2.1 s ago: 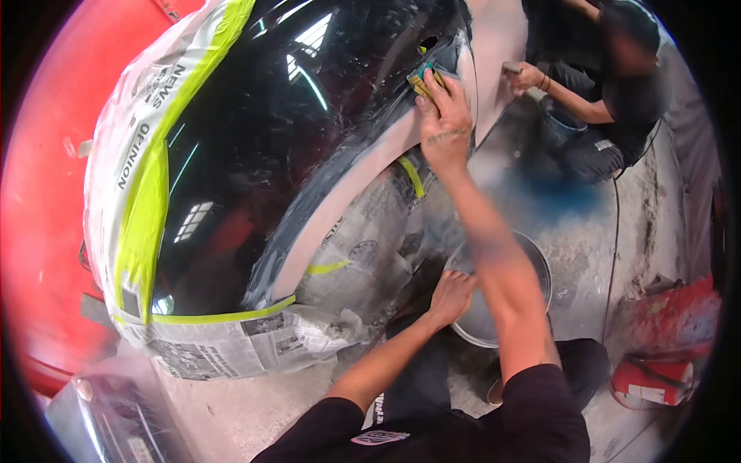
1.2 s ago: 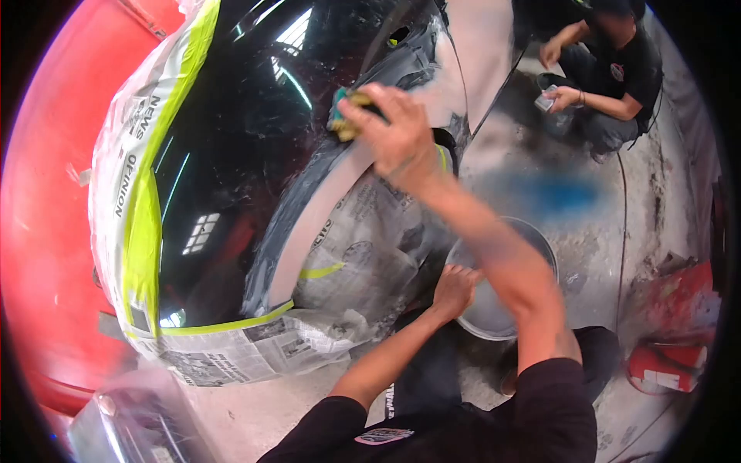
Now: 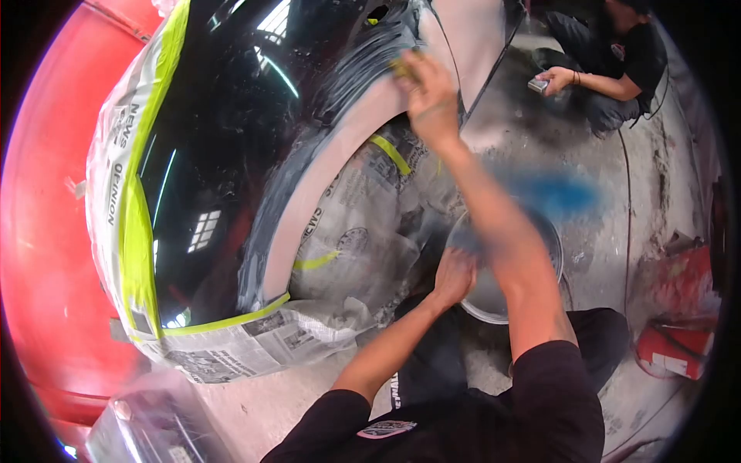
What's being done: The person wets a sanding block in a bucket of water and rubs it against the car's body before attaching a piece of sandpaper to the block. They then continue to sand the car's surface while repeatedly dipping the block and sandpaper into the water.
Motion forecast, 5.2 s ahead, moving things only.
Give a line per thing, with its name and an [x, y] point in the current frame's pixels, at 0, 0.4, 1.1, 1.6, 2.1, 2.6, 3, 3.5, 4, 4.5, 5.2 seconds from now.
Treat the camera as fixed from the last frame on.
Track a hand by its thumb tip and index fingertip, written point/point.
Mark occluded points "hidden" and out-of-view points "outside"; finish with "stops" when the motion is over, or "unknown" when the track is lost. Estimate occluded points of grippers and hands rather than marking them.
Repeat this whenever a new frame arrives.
yellow and green sanding block with sandpaper: [404, 69] [420, 67] [418, 66] [421, 53] [386, 61] [423, 16] [424, 14] [420, 26] [426, 7] [426, 5] [408, 22]
right hand: [399, 84]/[394, 62] [413, 78]/[414, 54] [409, 77]/[415, 54] [417, 67]/[422, 42] [389, 74]/[391, 47] [416, 35]/[420, 16] [419, 28]/[423, 9] [419, 33]/[422, 13] [421, 22]/[425, 3] [423, 12]/outside [407, 35]/[409, 12]

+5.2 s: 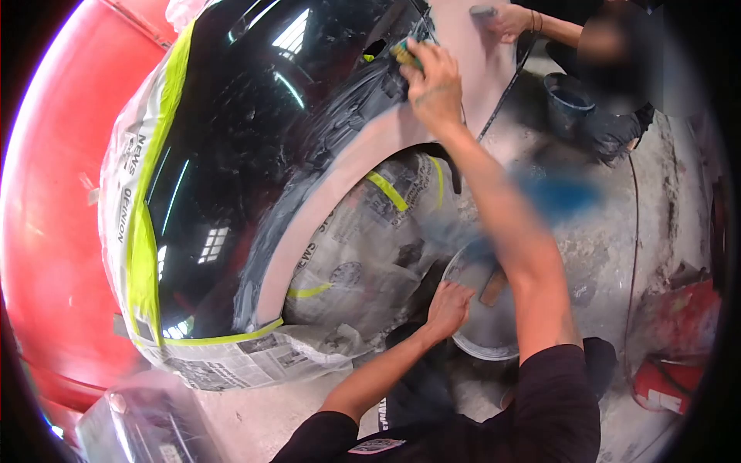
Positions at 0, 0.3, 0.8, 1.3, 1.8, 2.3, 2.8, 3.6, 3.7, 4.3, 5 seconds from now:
yellow and green sanding block with sandpaper: [406, 57] [395, 68] [396, 51] [375, 94] [412, 47] [373, 83] [360, 112] [438, 136] [486, 193] [534, 234] [494, 289]
left hand: [465, 300]/[472, 294] [466, 299]/[472, 293] [465, 301]/[471, 294] [466, 299]/[473, 293] [466, 300]/[473, 294] [467, 301]/[473, 295] [466, 299]/[473, 292] [467, 302]/[471, 293] [454, 289]/[455, 264] [418, 131]/[398, 69] [459, 227]/[452, 213]
right hand: [405, 70]/[407, 46] [399, 76]/[395, 53] [396, 73]/[395, 45] [382, 97]/[379, 71] [396, 75]/[399, 49] [378, 99]/[376, 71] [374, 111]/[369, 83] [434, 144]/[439, 121] [481, 198]/[488, 179] [528, 235]/[535, 222] [500, 293]/[502, 285]

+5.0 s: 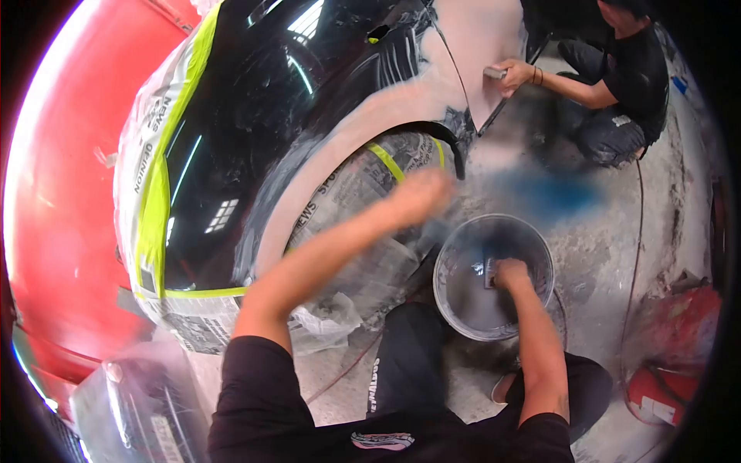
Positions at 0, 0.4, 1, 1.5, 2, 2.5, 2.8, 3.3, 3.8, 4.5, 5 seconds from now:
yellow and green sanding block with sandpaper: [491, 273] [503, 261] [495, 262] [494, 262] [494, 263] [490, 262] stops
left hand: [454, 201]/[448, 187] [478, 293]/[478, 290] [418, 122]/[399, 101] [419, 87]/[415, 38] [389, 130]/[382, 74] [408, 108]/[403, 57] [412, 111]/[405, 60] [417, 118]/[412, 67] [426, 101]/[423, 53] [410, 122]/[405, 70] [410, 129]/[406, 77]
right hand: [496, 278]/[498, 270] [507, 265]/[509, 259] [498, 264]/[501, 258] [497, 265]/[501, 259] [495, 266]/[500, 261] stops

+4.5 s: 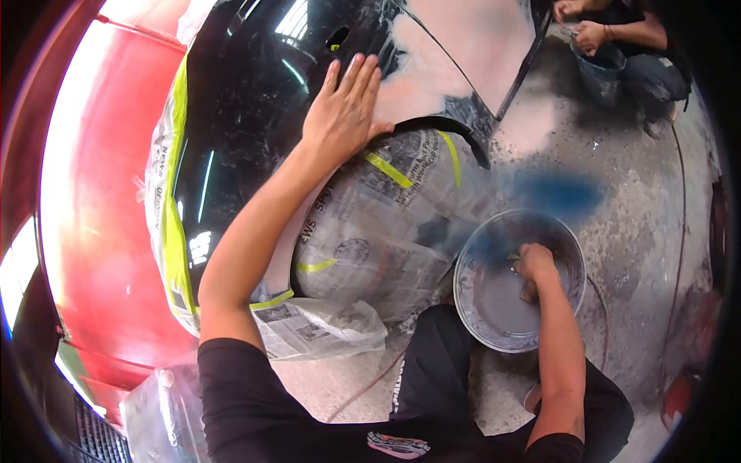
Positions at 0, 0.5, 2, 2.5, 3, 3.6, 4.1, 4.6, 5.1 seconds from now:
yellow and green sanding block with sandpaper: [515, 259] [517, 260] [512, 262] [529, 271] [517, 272] [495, 273] [481, 278] stops
left hand: [393, 124]/[375, 69] [394, 132]/[378, 76] [380, 118]/[355, 68] [511, 213]/[508, 195] [489, 275]/[482, 256] [489, 279]/[486, 263] [483, 279]/[474, 254] stops
right hand: [518, 266]/[524, 259] [519, 266]/[524, 257] [512, 268]/[519, 260] [523, 280]/[529, 271] [511, 293]/[515, 271] [494, 285]/[499, 260] [542, 287]/[545, 283] [359, 76]/[375, 82] [349, 1]/outside

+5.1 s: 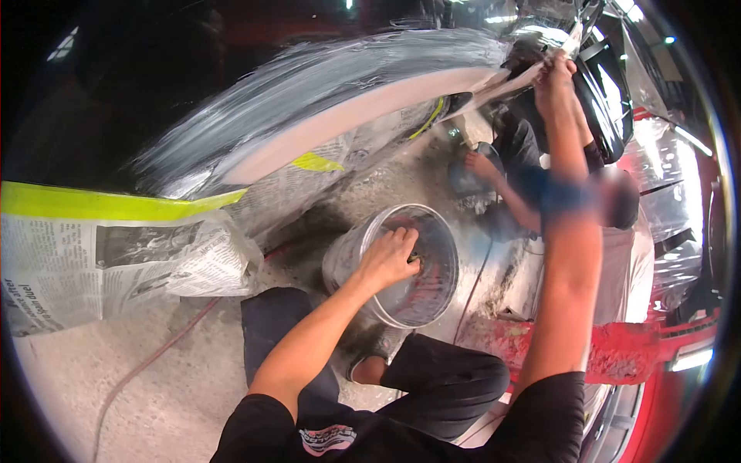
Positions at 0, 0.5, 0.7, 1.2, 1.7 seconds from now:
right hand: [559, 50]/[547, 53] [519, 62]/[518, 55] [541, 54]/[526, 50] [501, 99]/[504, 95] [534, 54]/[516, 43]

